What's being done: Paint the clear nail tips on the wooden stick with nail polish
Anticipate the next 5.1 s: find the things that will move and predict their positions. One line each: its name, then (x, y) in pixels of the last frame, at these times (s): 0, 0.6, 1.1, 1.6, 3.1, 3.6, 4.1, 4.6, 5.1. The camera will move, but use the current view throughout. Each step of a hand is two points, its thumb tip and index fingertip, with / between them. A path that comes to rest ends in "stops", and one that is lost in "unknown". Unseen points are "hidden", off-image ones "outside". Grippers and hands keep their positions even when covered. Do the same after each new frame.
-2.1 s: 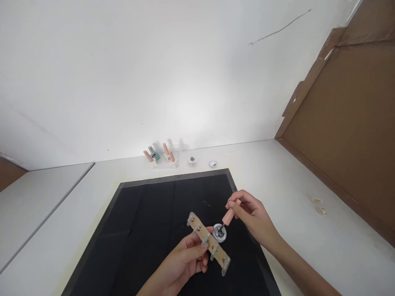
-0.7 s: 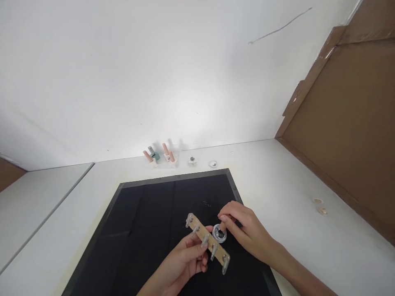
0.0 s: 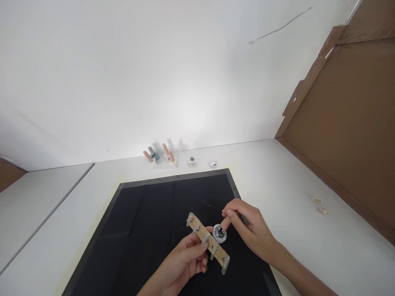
left hand: (211, 240)/(214, 228) (214, 243)/(215, 241) stops
right hand: (228, 210)/(225, 223) (225, 218)/(223, 216) (226, 215)/(222, 216) (225, 216)/(223, 217) (223, 214)/(221, 216) (227, 212)/(225, 214) stops

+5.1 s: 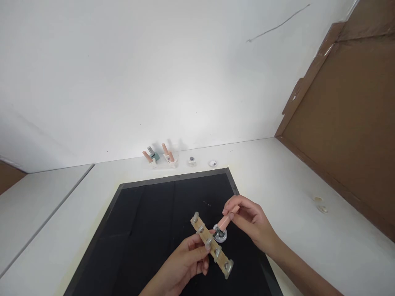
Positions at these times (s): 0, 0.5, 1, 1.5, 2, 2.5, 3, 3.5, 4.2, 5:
right hand: (228, 210)/(227, 215) (226, 212)/(225, 217) (224, 213)/(223, 216) (227, 213)/(225, 217) (228, 208)/(227, 213) (223, 216)/(221, 220) (229, 206)/(228, 211) (228, 208)/(226, 211) (226, 210)/(222, 214) (227, 212)/(222, 215)

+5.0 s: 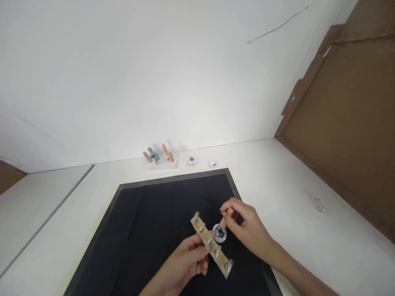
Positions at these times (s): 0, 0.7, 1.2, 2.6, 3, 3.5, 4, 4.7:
right hand: (227, 212)/(222, 216) (229, 214)/(223, 216) (229, 216)/(222, 218) (227, 220)/(220, 225) (226, 220)/(219, 227) (227, 219)/(221, 225) (228, 219)/(222, 228) (228, 219)/(223, 229)

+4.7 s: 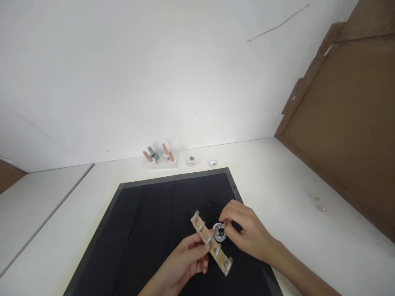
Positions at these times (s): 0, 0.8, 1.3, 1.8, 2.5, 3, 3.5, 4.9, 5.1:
right hand: (228, 219)/(223, 229) (226, 218)/(217, 215) (224, 215)/(217, 214) (223, 213)/(218, 213) (226, 210)/(222, 211) (224, 211)/(220, 213) stops

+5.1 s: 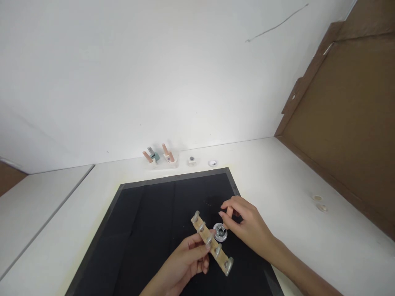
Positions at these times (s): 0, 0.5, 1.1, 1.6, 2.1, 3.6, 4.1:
right hand: (224, 211)/(222, 214) (222, 212)/(221, 215) (224, 212)/(221, 214) (225, 216)/(213, 212) (227, 220)/(213, 217) (232, 220)/(219, 218) (231, 221)/(218, 219)

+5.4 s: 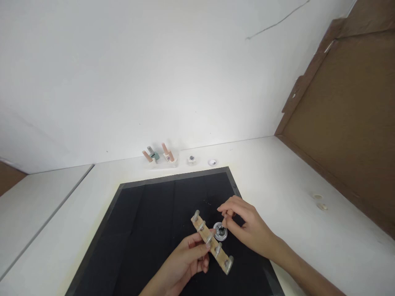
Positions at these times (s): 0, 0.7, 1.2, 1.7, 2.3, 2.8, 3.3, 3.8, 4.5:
wooden stick with clear nail tips: (212, 240) (212, 241) (211, 242) (216, 253) stops
left hand: (215, 243)/(218, 235) (215, 242)/(218, 235) (215, 244)/(218, 236) (222, 255)/(223, 250) (222, 254)/(223, 249) (220, 254)/(222, 247) (220, 254)/(223, 248) (221, 253)/(224, 246) (220, 254)/(223, 244)
right hand: (228, 215)/(218, 214) (227, 212)/(219, 212) (228, 209)/(224, 198) (224, 212)/(228, 211) (221, 214)/(226, 213) (224, 210)/(228, 211) (223, 211)/(227, 211) stops

